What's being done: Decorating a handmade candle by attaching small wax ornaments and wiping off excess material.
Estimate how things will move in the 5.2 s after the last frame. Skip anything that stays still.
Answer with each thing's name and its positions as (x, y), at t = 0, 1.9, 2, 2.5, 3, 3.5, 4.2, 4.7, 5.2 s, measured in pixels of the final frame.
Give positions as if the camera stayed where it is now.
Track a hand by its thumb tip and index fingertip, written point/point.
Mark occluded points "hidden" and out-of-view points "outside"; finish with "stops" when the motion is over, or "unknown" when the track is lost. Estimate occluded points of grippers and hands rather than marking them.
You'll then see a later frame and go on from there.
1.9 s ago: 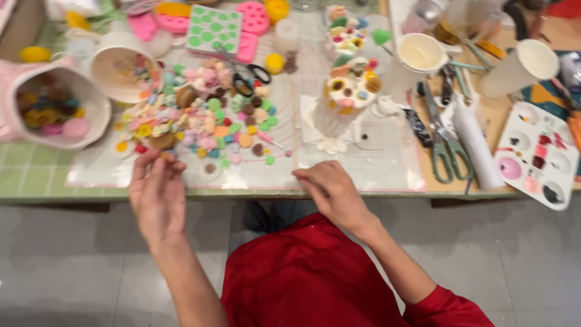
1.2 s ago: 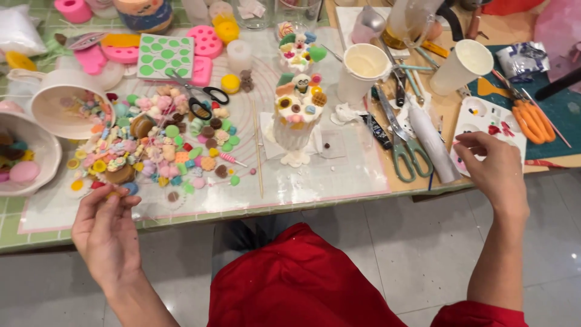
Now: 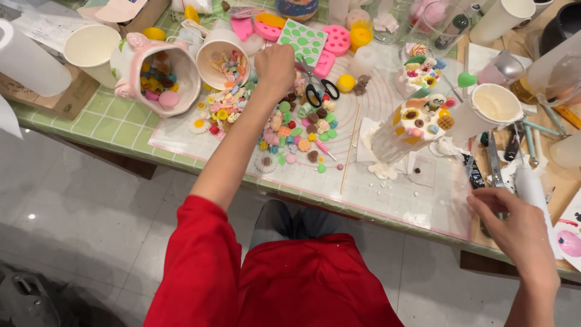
orange-handled scissors: outside outside outside outside outside outside outside outside (525, 202)
right hand: (474, 201)/(479, 193) (476, 205)/(481, 200) (483, 206)/(490, 202) (450, 200)/(455, 191) (413, 194)/(416, 184) (516, 225)/(521, 217) outside outside unknown

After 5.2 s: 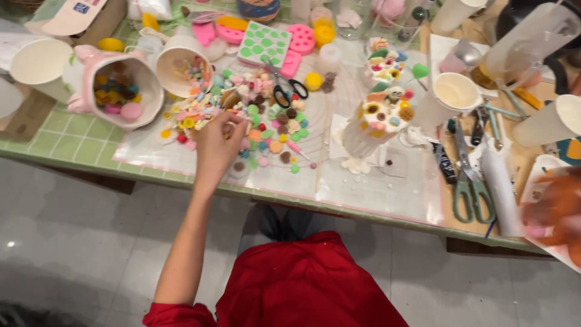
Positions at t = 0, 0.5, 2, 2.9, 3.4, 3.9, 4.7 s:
small yellow wax ornament: hidden hidden hidden hidden hidden (326, 159) (323, 177)
orange-handled scissors: (505, 186) (301, 167) (358, 199) (550, 188) (418, 211) (386, 204) (391, 213)
long thin metal wire: (243, 109) (255, 100) (287, 100) (288, 94) stops
short metal wire pin: hidden hidden hidden hidden hidden (347, 166) (351, 184)
left hand: (245, 123)/(243, 125) (245, 120)/(243, 123) (274, 121)/(277, 119) (364, 102)/(365, 100) (343, 147)/(341, 150) (350, 170)/(343, 173) (349, 185)/(348, 187)

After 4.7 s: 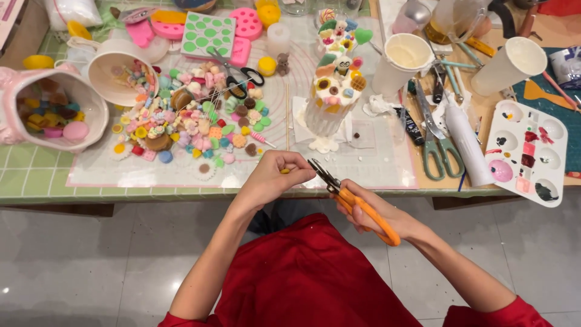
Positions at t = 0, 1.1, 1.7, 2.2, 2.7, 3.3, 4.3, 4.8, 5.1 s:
small yellow wax ornament: (285, 171) hidden (289, 169) (272, 165) (279, 167) (279, 171) (289, 151) (290, 154) (292, 156)
orange-handled scissors: (352, 200) (523, 143) (515, 139) stops
short metal wire pin: (315, 173) hidden hidden hidden hidden hidden (289, 174) (293, 170) (293, 166)
left hand: (312, 174)/(312, 176) (291, 154)/(295, 153) (317, 157)/(322, 153) (273, 149)/(282, 129) (277, 168)/(286, 148) (298, 164)/(301, 164) (287, 150)/(274, 136) (286, 151)/(276, 148) (287, 153)/(277, 149)
right hand: (350, 207)/(332, 202) (510, 151)/(547, 136) (321, 167)/(315, 161) (313, 166)/(311, 165) (304, 167)/(300, 167) (305, 174)/(300, 172) (298, 176)/(294, 177) (300, 173)/(297, 175) (298, 172)/(294, 172)

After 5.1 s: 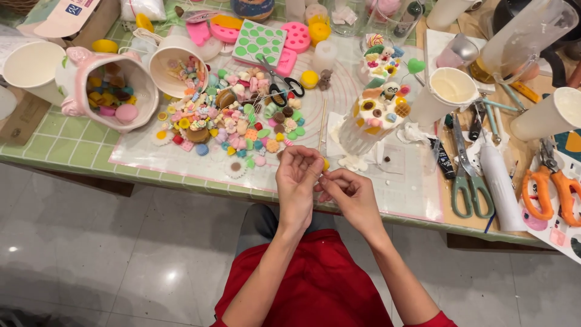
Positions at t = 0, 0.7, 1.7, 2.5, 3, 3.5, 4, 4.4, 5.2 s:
short metal wire pin: (320, 175) (324, 175) (332, 174) stops
left hand: (321, 161)/(311, 155) (312, 162)/(313, 146) (320, 165)/(321, 154) (322, 167)/(323, 157) stops
right hand: (325, 181)/(321, 181) (331, 182)/(328, 181) (338, 180)/(335, 182) stops

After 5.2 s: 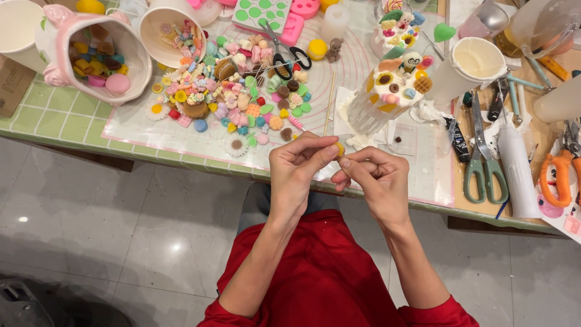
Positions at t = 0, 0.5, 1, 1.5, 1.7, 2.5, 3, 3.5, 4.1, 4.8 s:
small yellow wax ornament: (340, 150) (335, 145) (342, 138) (345, 133) (348, 130) (362, 137) (369, 136) (361, 130) (361, 134) (356, 134)
left hand: (333, 151)/(334, 140) (329, 148)/(330, 136) (343, 151)/(340, 128) (349, 145)/(344, 125) (351, 142)/(348, 123) (360, 144)/(365, 131) (369, 144)/(369, 126) (368, 141)/(364, 134) (364, 142)/(359, 138) (361, 143)/(358, 142)
right hand: (345, 162)/(341, 162) (346, 162)/(338, 158) (349, 160)/(341, 160) (352, 159)/(346, 153) (353, 154)/(350, 148) (363, 158)/(353, 154) (366, 154)/(366, 148) (369, 154)/(360, 147) (367, 155)/(356, 152) (368, 157)/(354, 151)

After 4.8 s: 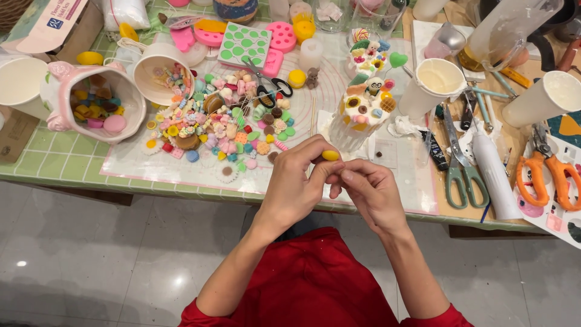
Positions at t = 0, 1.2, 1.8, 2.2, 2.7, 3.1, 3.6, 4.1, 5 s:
left hand: (336, 163)/(333, 162) (338, 161)/(337, 162) (327, 155)/(336, 158) (328, 156)/(336, 157) (330, 158)/(336, 159) (327, 159)/(333, 161) (328, 166)/(326, 162) (329, 167)/(329, 164) (331, 169)/(331, 162)
right hand: (347, 175)/(334, 171) (344, 170)/(337, 169) (351, 171)/(348, 172) (352, 170)/(348, 173) (350, 170)/(346, 170) (347, 170)/(340, 167) (337, 172)/(338, 170) (337, 173)/(338, 173) (338, 170)/(331, 170)

